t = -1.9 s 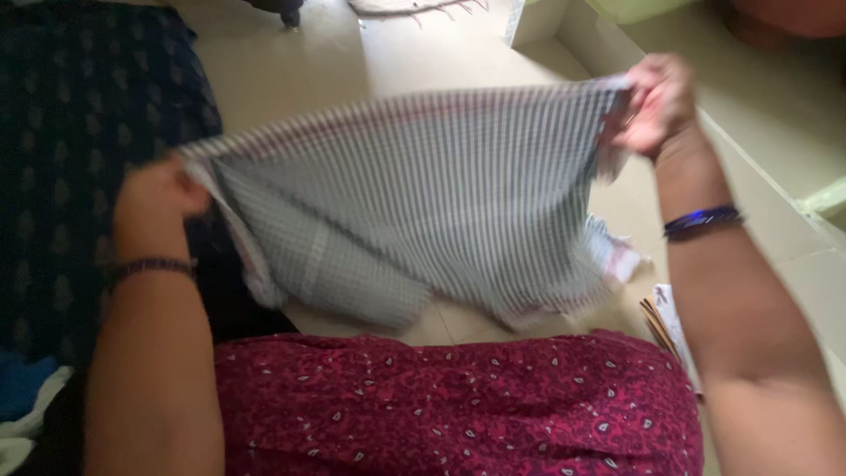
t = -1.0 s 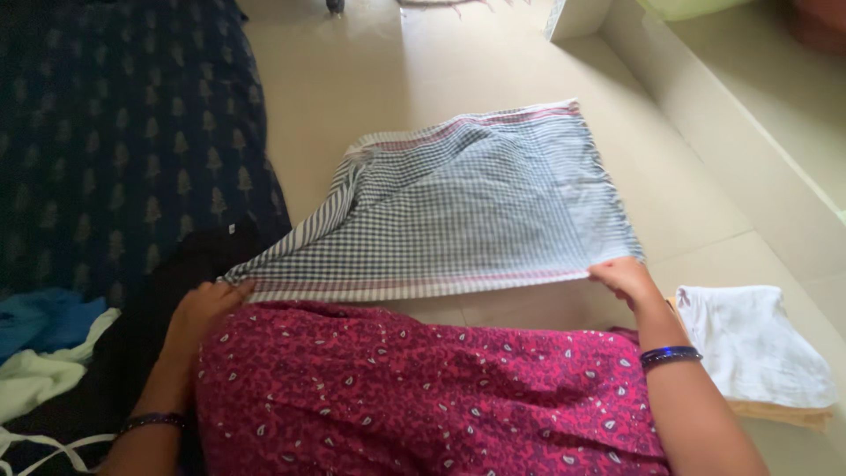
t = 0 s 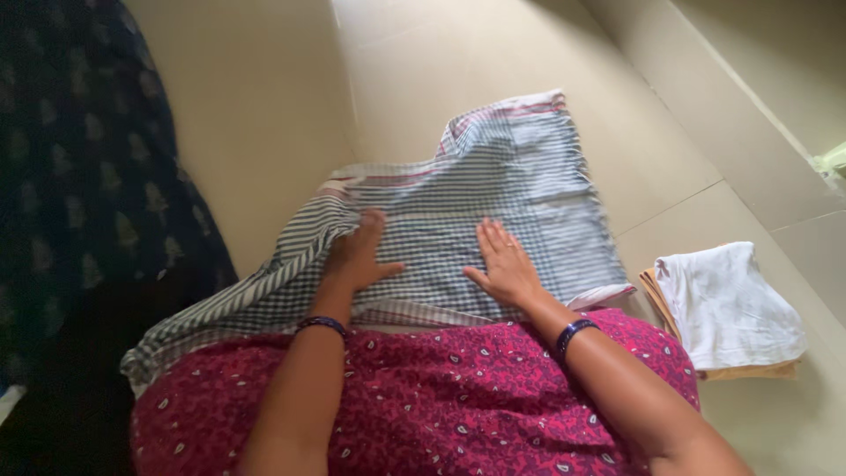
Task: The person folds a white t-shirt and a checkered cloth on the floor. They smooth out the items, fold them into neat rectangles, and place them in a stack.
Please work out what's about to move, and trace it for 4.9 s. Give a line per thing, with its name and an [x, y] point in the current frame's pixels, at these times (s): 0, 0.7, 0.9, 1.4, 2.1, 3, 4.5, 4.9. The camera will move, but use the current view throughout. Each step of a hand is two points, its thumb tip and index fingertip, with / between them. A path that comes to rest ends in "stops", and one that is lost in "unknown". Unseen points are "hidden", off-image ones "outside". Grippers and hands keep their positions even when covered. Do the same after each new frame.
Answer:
blue and white checkered cloth: [430, 245] [427, 231] [429, 232] [419, 229] [425, 231] [418, 226] [413, 240] [430, 251]
left hand: [402, 264]/[384, 207] [391, 287]/[359, 205] [393, 287]/[362, 205] [394, 283]/[359, 203] [391, 286]/[352, 207] [425, 301]/[427, 286] [425, 271]/[419, 262] [390, 264]/[391, 249]
right hand: [466, 269]/[483, 225] [522, 182]/[544, 156] [527, 181]/[554, 155] [431, 231]/[454, 196] [615, 243]/[611, 229] [595, 248]/[601, 242] [461, 257]/[456, 249] [584, 208]/[583, 208]

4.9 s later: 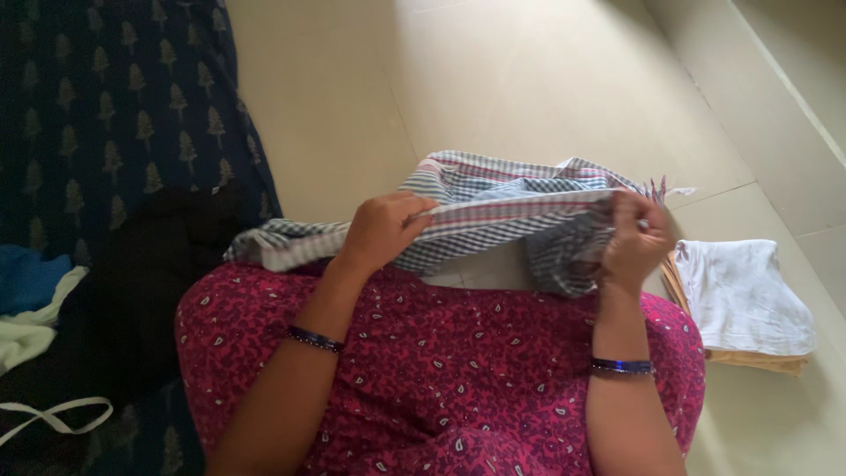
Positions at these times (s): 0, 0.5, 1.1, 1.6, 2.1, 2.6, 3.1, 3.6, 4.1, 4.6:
blue and white checkered cloth: [469, 214] [476, 207] [482, 220] [480, 215] [546, 223] [545, 217] [515, 206] [496, 204] [500, 201] [523, 206]
left hand: [432, 219]/[435, 205] [459, 230]/[456, 225] [432, 208]/[439, 198] [351, 163]/[349, 152] [416, 212]/[398, 218] [400, 194]/[398, 190] [284, 146]/[283, 141] [297, 169]/[297, 179] [392, 178]/[386, 164] [454, 244]/[467, 231]
right hand: [625, 193]/[623, 193] [487, 243]/[509, 197] [532, 214]/[533, 217] [613, 194]/[616, 202] [679, 192]/[680, 205] [720, 203]/[713, 214] [843, 169]/[825, 185] outside [530, 84]/[526, 53] [503, 237]/[513, 230]

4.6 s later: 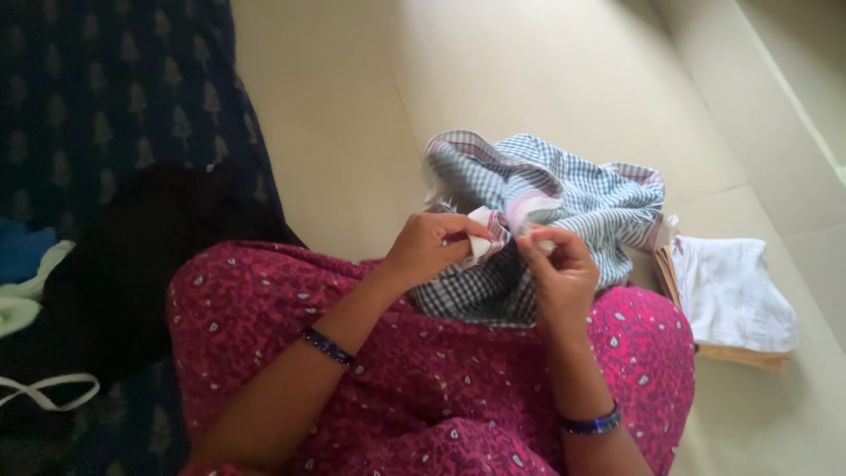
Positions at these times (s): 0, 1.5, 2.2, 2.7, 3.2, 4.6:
blue and white checkered cloth: [549, 212] [557, 221] [558, 223] [553, 227] [553, 226] [605, 249]
left hand: [476, 246]/[490, 233] [500, 269]/[493, 257] [498, 269]/[494, 255] [499, 275]/[495, 269] [506, 272]/[495, 253] [428, 190]/[415, 171]
right hand: [525, 242]/[536, 235] [515, 268]/[517, 250] [508, 279]/[524, 266] [493, 285]/[492, 257] [519, 264]/[516, 254] [842, 226]/[825, 205]

